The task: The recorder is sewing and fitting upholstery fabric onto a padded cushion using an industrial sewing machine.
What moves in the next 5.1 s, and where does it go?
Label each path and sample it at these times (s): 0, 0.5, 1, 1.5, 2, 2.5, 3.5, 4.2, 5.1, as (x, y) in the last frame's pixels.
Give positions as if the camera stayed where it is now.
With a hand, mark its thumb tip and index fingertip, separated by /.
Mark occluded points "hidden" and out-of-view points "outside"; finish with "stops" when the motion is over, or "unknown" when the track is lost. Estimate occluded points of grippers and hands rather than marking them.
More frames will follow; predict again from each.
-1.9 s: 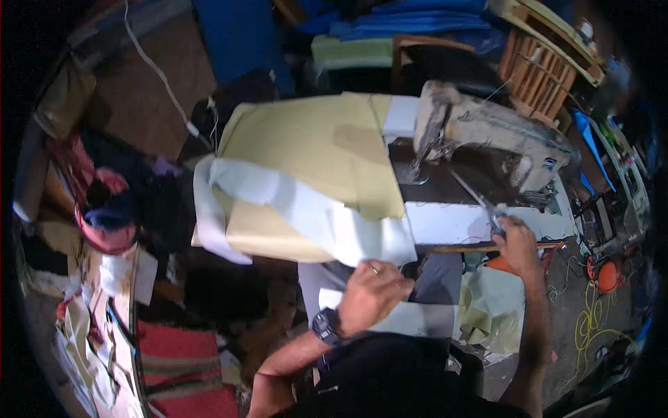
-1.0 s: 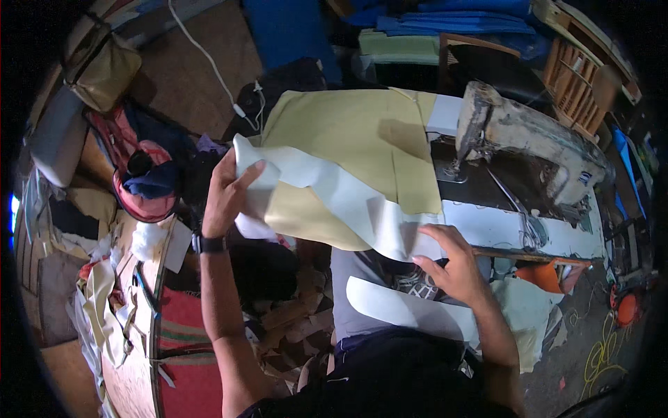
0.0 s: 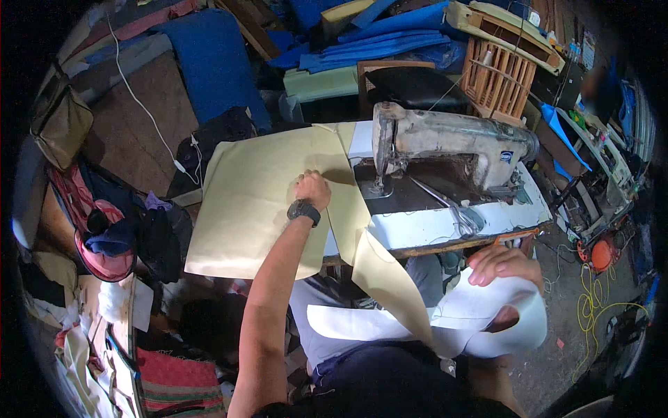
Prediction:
long beige strip with white backing: (428, 319) (401, 335) (365, 302) (360, 297) (325, 307) (316, 274) (358, 217) (411, 230) (370, 256)
left hand: (329, 184)/(317, 179) (321, 186)/(310, 183) (305, 365)/(298, 364) (275, 259)/(263, 252) (241, 308)/(239, 316) (214, 332)/(214, 324) (267, 219)/(263, 203) (399, 236)/(393, 232) (412, 231)/(423, 217)
right hand: (500, 313)/(498, 271) (476, 322)/(464, 292) (419, 270)/(410, 260) (400, 273)/(400, 253) (366, 267)/(352, 254) (322, 211)/(310, 198) (420, 257)/(409, 235) (449, 176)/(437, 158) (434, 254)/(408, 221)

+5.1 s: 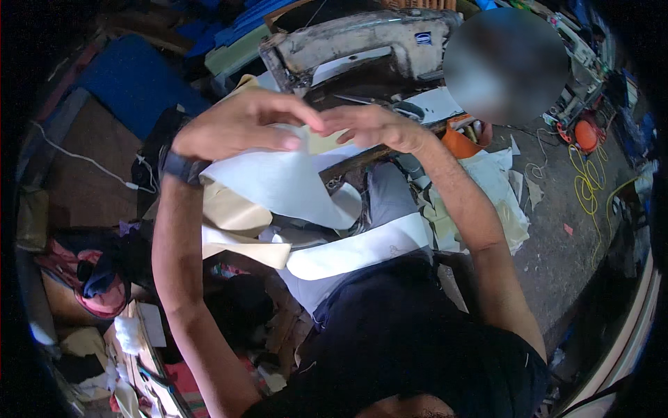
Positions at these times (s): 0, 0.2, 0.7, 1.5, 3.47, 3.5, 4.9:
long beige strip with white backing: (282, 180) (287, 181) (293, 141) (362, 178) (308, 182) (309, 182) (309, 172)
left hand: (302, 135)/(318, 118) (298, 160)/(306, 130) (213, 23)/(214, 22) (352, 116)/(346, 118) (301, 133)/(298, 121) (301, 137)/(299, 124) (304, 143)/(298, 139)
right hand: (353, 153)/(322, 132) (317, 191)/(313, 184) (327, 164)/(326, 157) (383, 252)/(386, 271) (347, 266)/(344, 272) (345, 268)/(342, 273) (328, 154)/(327, 150)

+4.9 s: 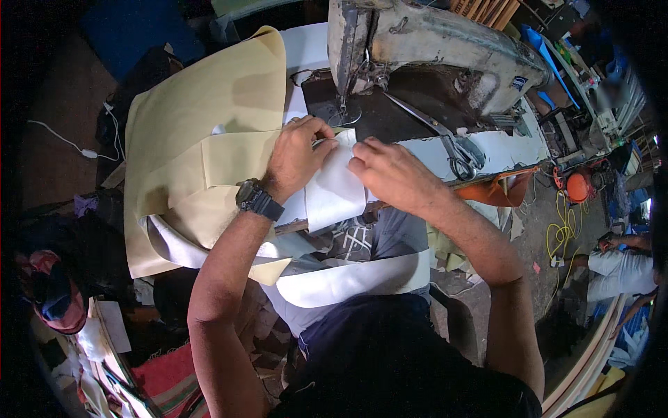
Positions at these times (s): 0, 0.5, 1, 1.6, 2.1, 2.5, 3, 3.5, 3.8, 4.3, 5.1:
left hand: (331, 145)/(325, 137) (331, 145)/(328, 134) (332, 145)/(326, 126) stops
right hand: (363, 172)/(362, 167) (361, 181)/(359, 175) (359, 142)/(357, 137) (362, 149)/(360, 145) (371, 163)/(367, 157) (367, 164)/(364, 159) (363, 185)/(364, 177) (367, 142)/(378, 152) (357, 148)/(358, 146) (360, 153)/(364, 148) (363, 164)/(360, 161)

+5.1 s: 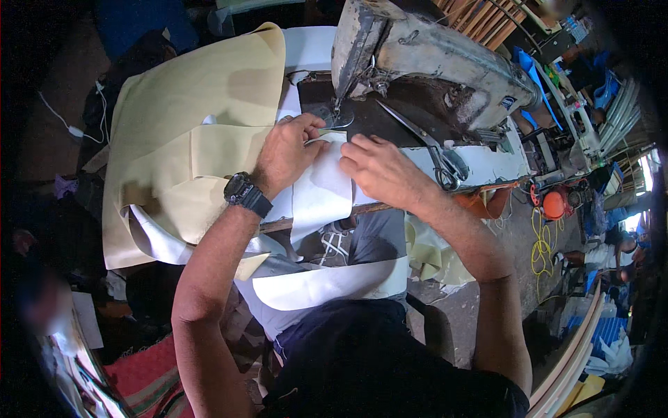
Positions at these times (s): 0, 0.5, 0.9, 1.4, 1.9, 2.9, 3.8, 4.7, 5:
long beige strip with white backing: (322, 190) (313, 187) (303, 197) (306, 198) (307, 200) (311, 200) (312, 186) (323, 183) (321, 184)
left hand: (321, 146)/(319, 127) (313, 147)/(312, 131) (312, 134)/(307, 130) (311, 138)/(304, 135) (313, 136)/(307, 132) (311, 145)/(322, 140) (310, 133)/(293, 127) (313, 130)/(294, 126) (315, 128)/(295, 125)
right hand: (351, 168)/(349, 164) (333, 236)/(339, 225) (304, 244)/(288, 252) (314, 245)/(297, 252) (319, 241)/(302, 255) (313, 246)/(298, 253) (334, 237)/(321, 222) (363, 229)/(351, 218) (358, 234)/(345, 223)

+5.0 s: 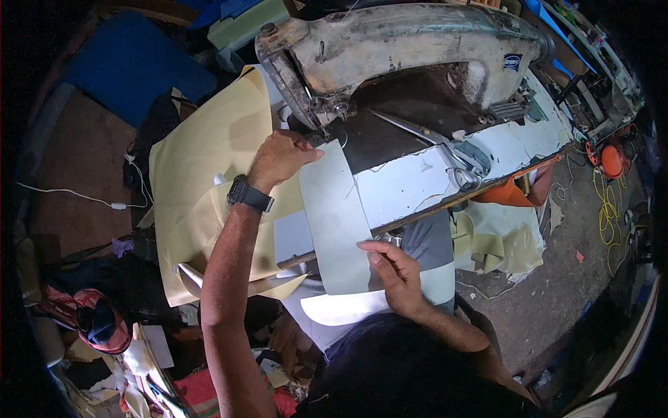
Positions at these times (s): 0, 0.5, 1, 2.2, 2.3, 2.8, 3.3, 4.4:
sewing machine handwheel: (544, 46) (544, 46) (544, 46) (538, 46) (536, 46) (537, 47) (531, 43) (544, 48)
left hand: (319, 155)/(303, 156) (319, 154)/(304, 154) (321, 153)/(311, 143) (320, 158)/(316, 153) (313, 151)/(306, 147) (319, 147)/(315, 144) (324, 169)/(322, 167) (318, 165)/(316, 162)
right hand: (374, 257)/(362, 246) (372, 255)/(360, 245) (498, 200)/(489, 195) (524, 11)/(524, 19) (521, 12)/(525, 22) (520, 14)/(519, 17) (525, 16)/(528, 24) (550, 65)/(540, 63)

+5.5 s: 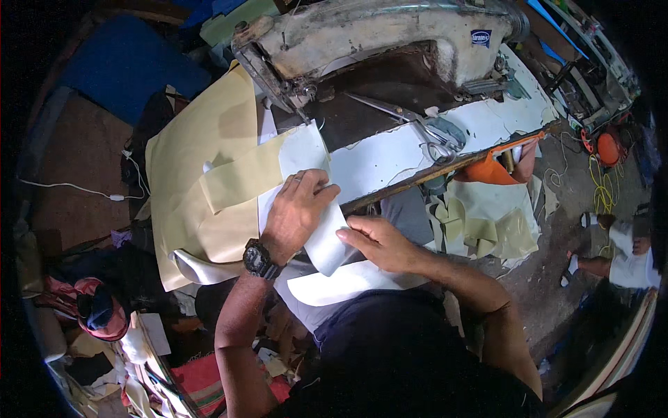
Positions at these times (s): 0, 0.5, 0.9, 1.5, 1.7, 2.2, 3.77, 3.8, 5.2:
long beige strip with white backing: (315, 188) (314, 176) (317, 180) (315, 178) (315, 177) (313, 177) (312, 170) (313, 170) (319, 170)
left hand: (320, 203)/(334, 190) (329, 197)/(335, 193) (317, 183)/(324, 172) (302, 181)/(318, 164) (302, 182)/(319, 164) (301, 178)/(317, 161) (287, 141)/(305, 128) (287, 141)/(305, 127) (290, 127)/(295, 110)
right hand: (341, 235)/(347, 242) (353, 157)/(342, 147) (351, 175)/(335, 164) (356, 178)/(337, 167) (354, 181)/(337, 166) (346, 184)/(332, 164) (482, 106)/(483, 85) (482, 106)/(483, 85) (528, 50)/(526, 39)

